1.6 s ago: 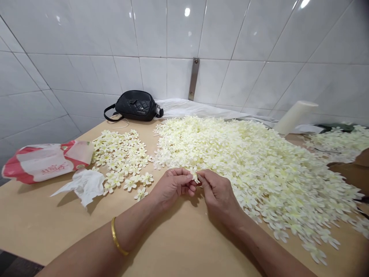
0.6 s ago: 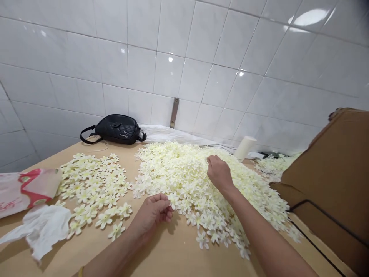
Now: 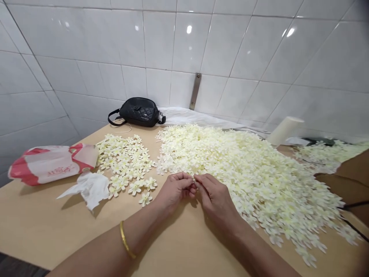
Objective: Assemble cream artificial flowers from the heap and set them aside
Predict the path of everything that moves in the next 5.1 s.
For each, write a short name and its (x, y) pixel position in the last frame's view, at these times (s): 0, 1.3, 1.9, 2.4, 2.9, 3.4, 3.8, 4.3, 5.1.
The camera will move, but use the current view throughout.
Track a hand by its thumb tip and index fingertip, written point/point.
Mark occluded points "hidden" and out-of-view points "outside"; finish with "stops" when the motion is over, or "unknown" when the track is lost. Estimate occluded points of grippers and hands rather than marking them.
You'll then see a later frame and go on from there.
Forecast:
cream artificial flower stack: (193, 179) (198, 178) (199, 178) (198, 179) (192, 177) (196, 181) (197, 182) (200, 183) (199, 179)
cream artificial flower: hidden (214, 171) (227, 148) (221, 150) hidden hidden hidden hidden hidden
left hand: (196, 180)/(194, 182) (197, 183)/(193, 183) (199, 182)/(193, 183) (198, 182)/(192, 183) (196, 183)/(192, 182) (198, 184)/(198, 183) (200, 184)/(198, 184) (202, 185)/(200, 187) (198, 186)/(193, 184)
right hand: (200, 183)/(191, 183) (218, 169)/(213, 169) (230, 150)/(224, 146) (225, 153)/(219, 149) (201, 184)/(194, 180) (204, 183)/(196, 184) (203, 182)/(196, 185) (204, 184)/(199, 186) (217, 174)/(215, 175)

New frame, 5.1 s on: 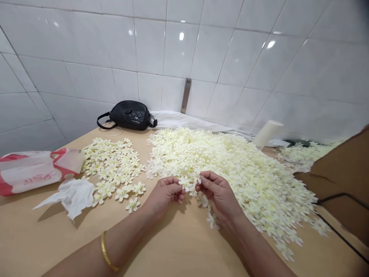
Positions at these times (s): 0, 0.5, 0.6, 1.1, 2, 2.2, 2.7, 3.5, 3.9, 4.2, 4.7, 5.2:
cream artificial flower stack: (186, 183) (185, 185) (185, 186) (188, 187) (177, 184) (176, 182) (178, 178) (181, 185) (183, 183) stops
cream artificial flower: (198, 180) (217, 157) (211, 162) (198, 179) hidden hidden hidden hidden hidden hidden hidden hidden
cream artificial flower: hidden hidden hidden hidden (184, 217) (181, 217) (203, 162) hidden hidden hidden hidden hidden
cream artificial flower: hidden hidden hidden hidden hidden hidden hidden hidden hidden hidden (199, 178) (214, 152)
left hand: (185, 190)/(180, 188) (185, 190)/(180, 190) (185, 191)/(181, 191) (186, 194)/(184, 195) (174, 182)/(171, 181) (174, 182)/(171, 181) (176, 181)/(173, 182) (183, 185)/(179, 187) (185, 187)/(183, 189) (186, 187)/(184, 188) (181, 184)/(177, 184) (183, 183)/(177, 185)
right hand: (202, 178)/(201, 179) (222, 155)/(221, 155) (215, 160)/(214, 161) (202, 178)/(200, 180) (203, 204)/(197, 207) (190, 213)/(188, 220) (206, 160)/(205, 164) (187, 191)/(178, 188) (190, 189)/(183, 192) (191, 189)/(188, 197) (201, 177)/(201, 184) (216, 155)/(212, 150)

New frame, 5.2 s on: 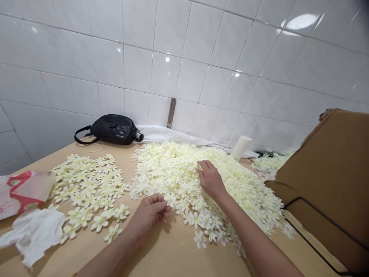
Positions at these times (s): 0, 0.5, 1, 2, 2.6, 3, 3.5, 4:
cream artificial flower: hidden hidden hidden hidden (185, 200) (190, 195) (205, 164) hidden
left hand: (170, 201)/(164, 204) (170, 203)/(165, 206) (173, 207)/(172, 211) (175, 211)/(172, 213) (171, 206)/(168, 207) (169, 203)/(166, 206) (169, 201)/(166, 205) (172, 209)/(171, 213)
right hand: (201, 169)/(197, 164) (187, 168)/(188, 159) (177, 209)/(173, 218) (180, 210)/(176, 221) (187, 199)/(182, 203) (193, 194)/(189, 199) (209, 165)/(206, 162) (177, 204)/(175, 208)

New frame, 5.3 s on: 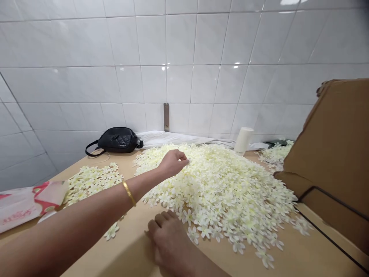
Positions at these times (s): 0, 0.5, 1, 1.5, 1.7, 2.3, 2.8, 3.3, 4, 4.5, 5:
cream artificial flower stack: hidden hidden hidden hidden hidden (145, 257) (143, 256) (138, 257) (141, 257) (146, 259) (159, 246)
left hand: (189, 162)/(185, 166) (188, 166)/(186, 169) (94, 215)/(98, 213) (121, 219)/(124, 220) (121, 217)/(127, 218) outside/(147, 258) outside/(152, 268) outside outside outside/(148, 268) (145, 276)/(161, 260)
right hand: (151, 235)/(151, 235) (156, 236)/(146, 226) (148, 245)/(145, 244) (147, 239)/(145, 241) (151, 235)/(148, 236) (155, 227)/(150, 231) (155, 234)/(145, 235) outside outside/(144, 256) (161, 270)/(147, 258) (175, 255)/(162, 245)

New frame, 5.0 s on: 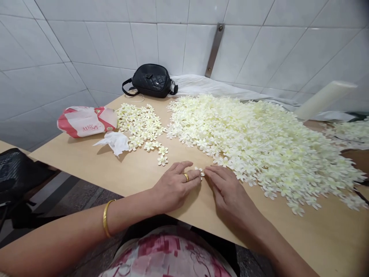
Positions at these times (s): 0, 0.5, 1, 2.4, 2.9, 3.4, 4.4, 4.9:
cream artificial flower stack: (200, 172) (199, 170) (206, 141) (209, 138) (213, 136) (211, 136) (205, 146) (202, 143)
left hand: (189, 185)/(202, 180) (206, 194)/(202, 192) (212, 146)/(209, 150) (211, 139)/(205, 144) (211, 134)/(216, 148) (210, 133)/(212, 144) (201, 139)/(211, 146) (200, 138)/(201, 144)
right hand: (213, 181)/(201, 172) (206, 170)/(201, 173) (215, 144)/(211, 149) (214, 138)/(209, 136) (216, 138)/(214, 148) (215, 138)/(216, 151) (209, 141)/(200, 144) (202, 145)/(205, 141)

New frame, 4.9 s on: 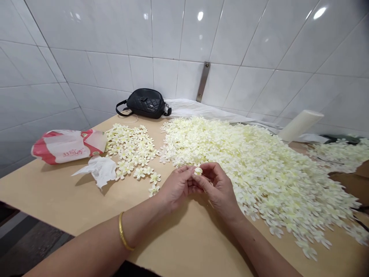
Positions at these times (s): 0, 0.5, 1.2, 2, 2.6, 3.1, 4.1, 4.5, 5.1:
left hand: (196, 167)/(197, 172) (198, 167)/(202, 176) (194, 166)/(195, 176) (202, 179)/(198, 173) (204, 174)/(198, 178) (203, 175)/(198, 182) (193, 162)/(193, 174) (200, 172)/(194, 175) (199, 171)/(196, 173)
right hand: (198, 175)/(201, 169) (204, 170)/(203, 172) (198, 177)/(196, 172) (203, 173)/(204, 174) (203, 174)/(202, 171) (204, 169)/(203, 180) (200, 178)/(193, 180) (205, 179)/(200, 186) (199, 176)/(195, 168)

